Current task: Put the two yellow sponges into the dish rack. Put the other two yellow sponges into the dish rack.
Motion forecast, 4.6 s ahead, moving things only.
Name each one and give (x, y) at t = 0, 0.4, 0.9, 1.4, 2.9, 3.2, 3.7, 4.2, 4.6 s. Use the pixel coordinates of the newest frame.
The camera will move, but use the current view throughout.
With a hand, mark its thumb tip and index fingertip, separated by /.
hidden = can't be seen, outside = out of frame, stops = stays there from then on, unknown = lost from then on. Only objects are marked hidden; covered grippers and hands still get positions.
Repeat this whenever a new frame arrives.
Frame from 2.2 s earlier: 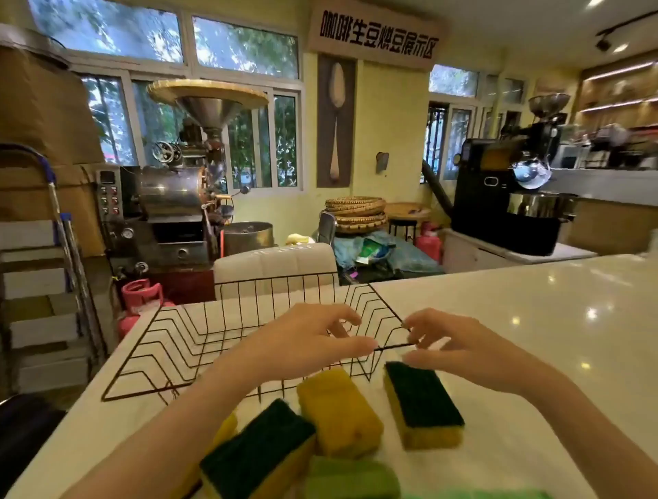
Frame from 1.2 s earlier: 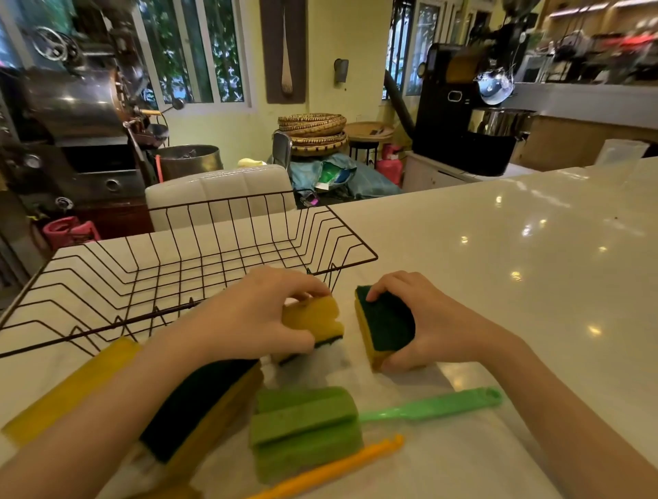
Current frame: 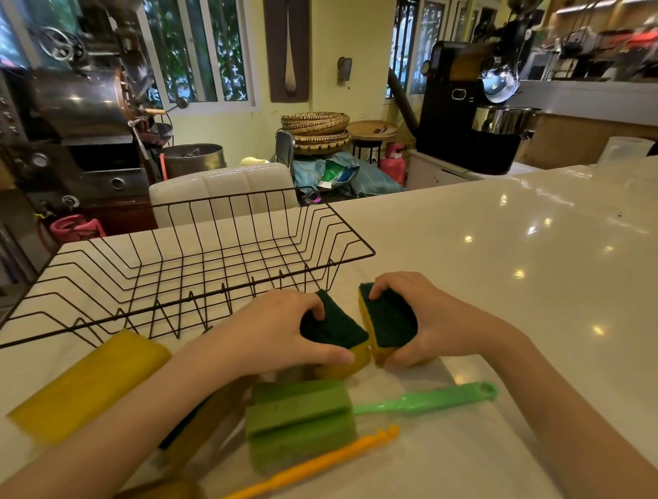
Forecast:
yellow sponge with green scouring pad: (390, 323) (401, 322) (404, 217) (289, 197) (283, 240) (280, 236) (279, 242) stops
yellow sponge with green scouring pad: (333, 334) (345, 337) (317, 221) (239, 242) (243, 247) (238, 243) (236, 249) stops
yellow sponge with green scouring pad: (206, 420) (206, 420) (206, 420) (206, 420) (206, 420) (206, 420) (206, 420) (199, 394) (198, 393)
left hand: (356, 355)/(333, 313) (364, 348)/(343, 309) (332, 219)/(321, 197) (245, 251)/(250, 222) (253, 255)/(252, 234) (237, 241)/(241, 220) (149, 324)/(153, 258) (117, 434)/(121, 373) (78, 410)/(70, 371)
right hand: (379, 366)/(365, 296) (395, 348)/(371, 292) (395, 245)/(367, 189) (288, 219)/(265, 178) (277, 259)/(263, 226) (262, 243)/(246, 202) (176, 374)/(120, 271) (199, 434)/(155, 395) (200, 419)/(152, 392)

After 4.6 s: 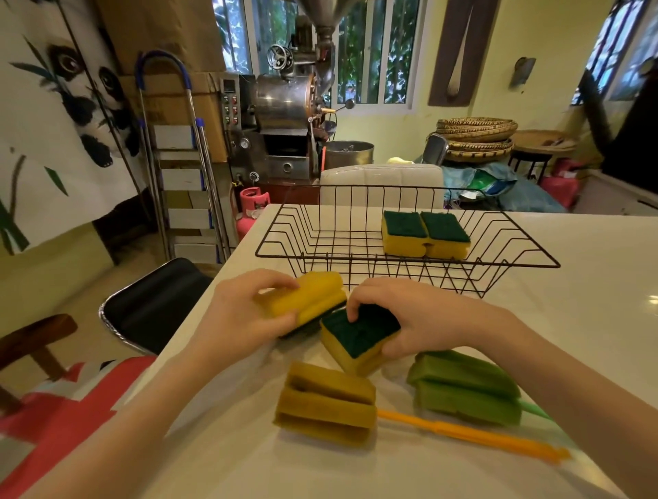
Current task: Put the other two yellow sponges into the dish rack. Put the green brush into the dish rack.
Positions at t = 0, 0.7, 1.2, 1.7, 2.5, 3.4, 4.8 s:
yellow sponge with green scouring pad: (360, 335) (364, 338) (363, 330) (379, 315) (382, 185) (366, 223) (367, 229)
yellow sponge with green scouring pad: (303, 301) (289, 323) (295, 327) (301, 311) (327, 211) (322, 230) (331, 235)
left hand: (301, 310)/(303, 282) (261, 297)/(277, 286) (306, 351)/(319, 304) (312, 329)/(322, 288) (331, 224)/(339, 193) (325, 243)/(333, 216) (402, 240)/(416, 217)
right hand: (373, 350)/(343, 317) (382, 346)/(351, 326) (335, 353)/(360, 301) (371, 331)/(364, 281) (388, 196)/(379, 152) (367, 234)/(358, 199) (398, 241)/(386, 191)

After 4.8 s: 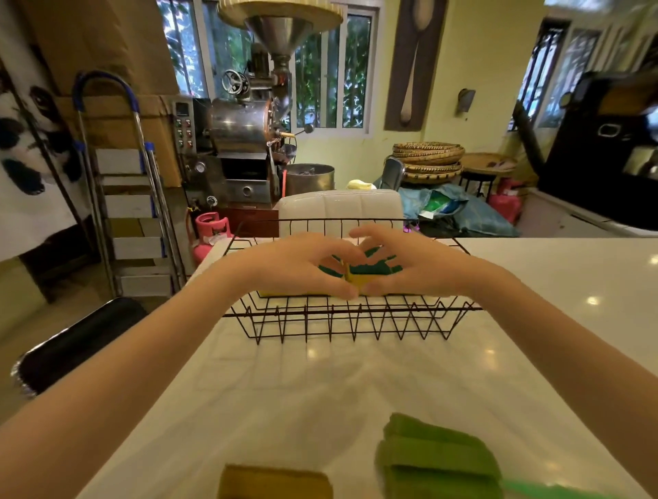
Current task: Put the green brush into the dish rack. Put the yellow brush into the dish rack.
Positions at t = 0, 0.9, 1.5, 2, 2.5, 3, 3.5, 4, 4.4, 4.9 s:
green sponge brush: (493, 479) (497, 482) (441, 331) (335, 264) (316, 291) (314, 297) stops
yellow sponge brush with orange handle: (283, 486) (283, 486) (283, 486) (283, 486) (283, 486) (283, 486) (283, 486) (283, 486) (339, 495) (345, 458)
left hand: (361, 293)/(376, 263) (444, 488)/(489, 435) (396, 310)/(419, 289) (297, 254)/(313, 232) (280, 289)/(296, 266) (285, 295)/(289, 279) (311, 295)/(325, 256) (311, 434)/(335, 319) outside/(345, 446) outside/(334, 442)
right hand: (358, 290)/(342, 233) outside/(537, 475) (491, 360)/(481, 343) (382, 279)/(374, 263) (350, 288)/(349, 296) (357, 296)/(346, 301) (347, 284)/(324, 254) (377, 481)/(345, 381) outside/(366, 484) (395, 493)/(382, 484)

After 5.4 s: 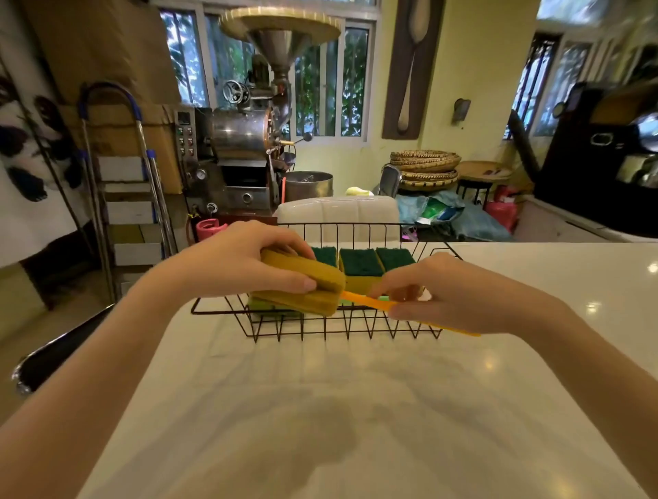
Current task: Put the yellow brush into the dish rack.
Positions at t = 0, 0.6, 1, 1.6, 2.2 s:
yellow sponge brush with orange handle: (344, 295) (355, 182) (398, 187) (374, 289) (371, 321)
left hand: (318, 281)/(329, 258) (277, 137)/(309, 150) (348, 237)/(362, 230) (316, 290)/(327, 290) (318, 310)/(329, 317)
right hand: (379, 310)/(354, 297) (368, 222)/(360, 207) (367, 207)/(369, 197) (407, 296)/(377, 269) (401, 322)/(387, 304)

